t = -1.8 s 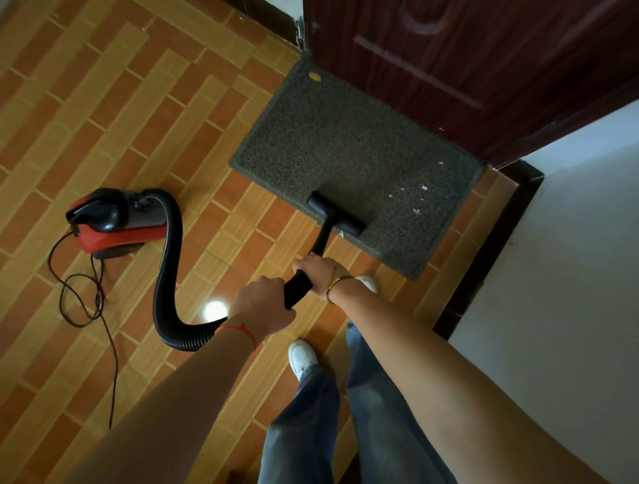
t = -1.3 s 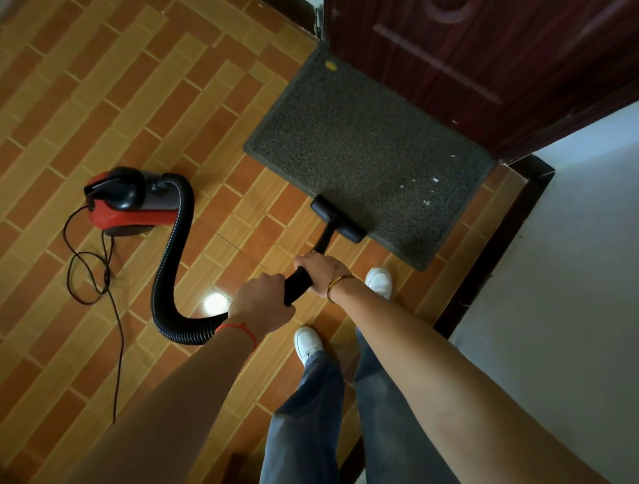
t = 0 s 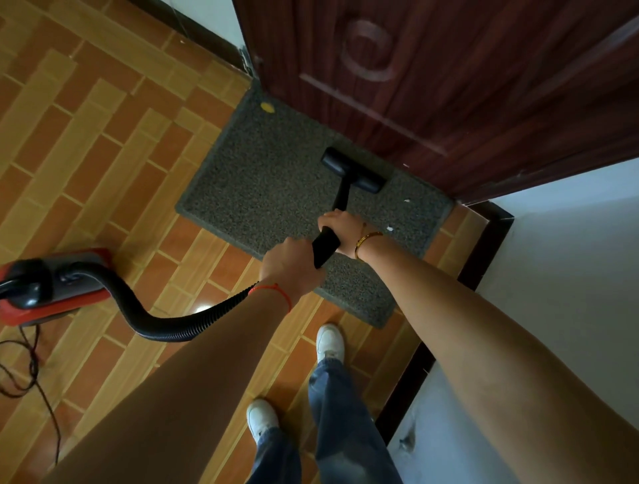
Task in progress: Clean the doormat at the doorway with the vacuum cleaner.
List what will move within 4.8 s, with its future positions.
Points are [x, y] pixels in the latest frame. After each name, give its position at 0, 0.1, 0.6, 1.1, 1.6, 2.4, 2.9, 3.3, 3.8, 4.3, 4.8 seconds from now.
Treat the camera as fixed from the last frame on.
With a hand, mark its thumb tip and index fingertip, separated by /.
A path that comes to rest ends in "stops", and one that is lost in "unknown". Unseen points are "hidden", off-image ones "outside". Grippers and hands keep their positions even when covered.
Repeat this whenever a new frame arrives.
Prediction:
black vacuum hose with floor nozzle: [324, 245] [331, 238] [329, 258] [272, 349] [238, 408] [336, 289] [375, 240] [372, 260] [334, 330] [286, 400] [294, 385]
left hand: [312, 261]/[309, 257] [319, 251]/[316, 247] [316, 271]/[313, 270] [255, 376]/[250, 368] [217, 438]/[214, 432] [321, 304]/[319, 302] [363, 252]/[363, 249] [364, 273]/[360, 272] [327, 354]/[319, 343] [272, 433]/[266, 425] [281, 416]/[276, 407]
right hand: [331, 233]/[327, 233] [339, 225]/[334, 225] [339, 245]/[332, 243] [281, 333]/[276, 334] [255, 385]/[249, 387] [344, 276]/[339, 272] [382, 231]/[374, 227] [380, 247]/[370, 243] [344, 313]/[333, 305] [302, 377]/[292, 370] [312, 364]/[300, 355]

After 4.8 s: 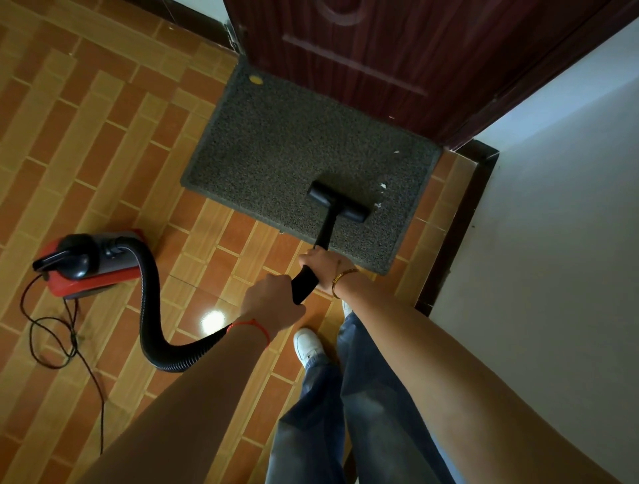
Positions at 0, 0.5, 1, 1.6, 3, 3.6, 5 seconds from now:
black vacuum hose with floor nozzle: [304, 283] [351, 209] [379, 168] [366, 204] [290, 311] [356, 209] [322, 281]
left hand: [293, 300]/[289, 296] [344, 219]/[339, 216] [372, 175]/[369, 173] [360, 213]/[355, 208] [281, 329]/[278, 322] [350, 220]/[345, 216] [315, 297]/[309, 290]
right hand: [318, 272]/[307, 266] [357, 199]/[351, 198] [386, 162]/[377, 160] [374, 195]/[365, 191] [309, 300]/[295, 293] [367, 201]/[355, 198] [334, 271]/[323, 265]

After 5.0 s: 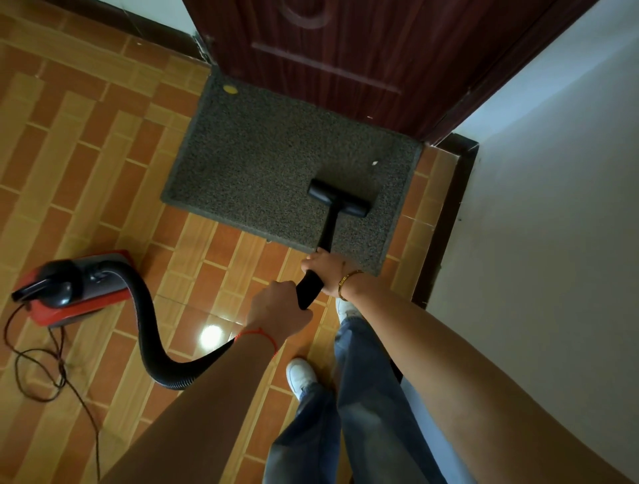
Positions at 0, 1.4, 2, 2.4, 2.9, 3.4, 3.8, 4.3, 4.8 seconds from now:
black vacuum hose with floor nozzle: [309, 288] [334, 236] [358, 191] [347, 219] [316, 289] [290, 342] [303, 313] [344, 232] [365, 186]
left hand: [302, 306]/[295, 299] [330, 248]/[323, 243] [354, 199]/[350, 196] [345, 231]/[339, 225] [310, 306]/[302, 297] [281, 365]/[276, 357] [296, 332]/[290, 325] [341, 243]/[334, 238] [361, 194]/[356, 191]
right hand: [320, 276]/[309, 271] [344, 225]/[333, 221] [371, 185]/[356, 178] [359, 212]/[347, 206] [327, 277]/[317, 273] [303, 329]/[293, 322] [318, 302]/[307, 296] [353, 223]/[343, 220] [376, 182]/[364, 176]

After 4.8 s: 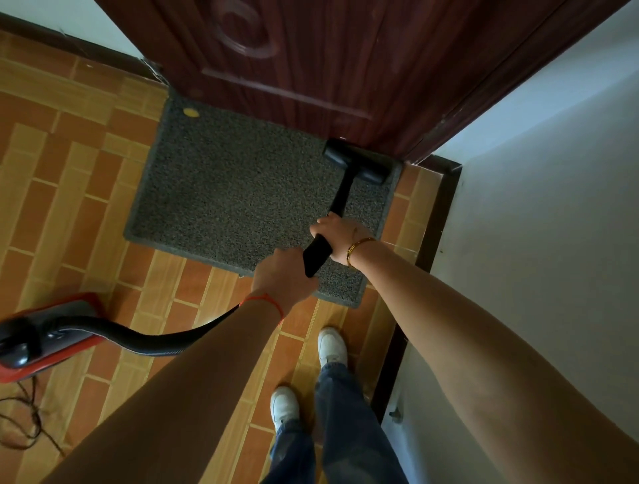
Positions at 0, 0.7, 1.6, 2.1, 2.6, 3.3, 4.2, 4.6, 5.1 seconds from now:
black vacuum hose with floor nozzle: [316, 254] [291, 327] [227, 474] [261, 407] [318, 291] [295, 286] [168, 471] [182, 450] [229, 324]
left hand: [308, 271]/[302, 267] [282, 350]/[274, 343] outside [246, 440]/[240, 428] [305, 312]/[301, 306] [283, 304]/[279, 300] outside outside/[161, 478] [214, 352]/[210, 343]
right hand: [332, 243]/[319, 237] [303, 308]/[294, 307] [246, 448]/[235, 439] [272, 382]/[264, 379] [329, 274]/[321, 273] [312, 272]/[302, 269] [191, 438]/[182, 436] [204, 419]/[193, 416] [246, 301]/[232, 301]

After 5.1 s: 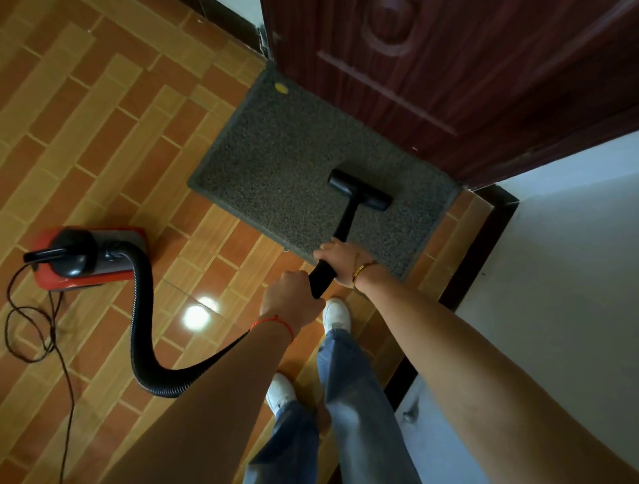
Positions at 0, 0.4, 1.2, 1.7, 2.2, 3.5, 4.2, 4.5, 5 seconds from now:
black vacuum hose with floor nozzle: [321, 277] [357, 207] [293, 235] [207, 324] [170, 344] [222, 119] [177, 180] [162, 222] [138, 269]
left hand: [313, 296]/[307, 288] [350, 218]/[347, 218] [284, 249]/[280, 246] [190, 348]/[187, 341] [149, 369]/[147, 361] [211, 125]/[210, 126] [165, 186]/[156, 186] [147, 233]/[140, 231] [114, 286]/[113, 279]
right hand: [335, 263]/[320, 260] [370, 198]/[357, 198] [310, 219]/[297, 219] [232, 306]/[216, 305] [195, 325]/[179, 322] [242, 112]/[231, 111] [202, 167]/[189, 170] [189, 208]/[174, 209] [165, 254]/[150, 255]

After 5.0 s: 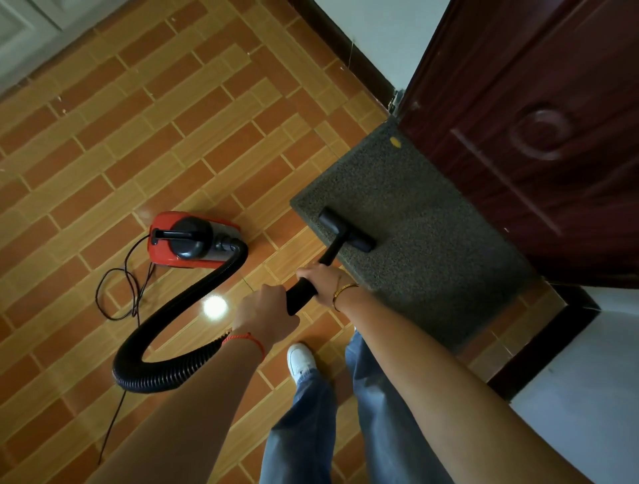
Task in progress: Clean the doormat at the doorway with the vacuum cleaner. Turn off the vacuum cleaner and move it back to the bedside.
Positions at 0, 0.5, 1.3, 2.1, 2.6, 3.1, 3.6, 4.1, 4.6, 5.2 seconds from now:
black vacuum hose with floor nozzle: [300, 294] [304, 314] [383, 259] [404, 239] [316, 213] [167, 176] [124, 147] [144, 79] [183, 60] [171, 58]
left hand: [289, 307]/[284, 299] [291, 328]/[290, 320] [378, 272]/[372, 267] [398, 240]/[391, 236] [292, 219]/[280, 199] [85, 222]/[74, 190] [71, 228]/[56, 206] [131, 200]/[117, 189] [155, 193]/[145, 168] [150, 192]/[147, 157]
right hand: [318, 285]/[304, 282] [322, 306]/[308, 299] [391, 249]/[382, 247] [403, 238]/[401, 241] [378, 233]/[372, 215] [280, 223]/[287, 202] [208, 208]/[223, 188] [204, 155]/[223, 145] [221, 162]/[246, 158] [168, 195]/[207, 172]

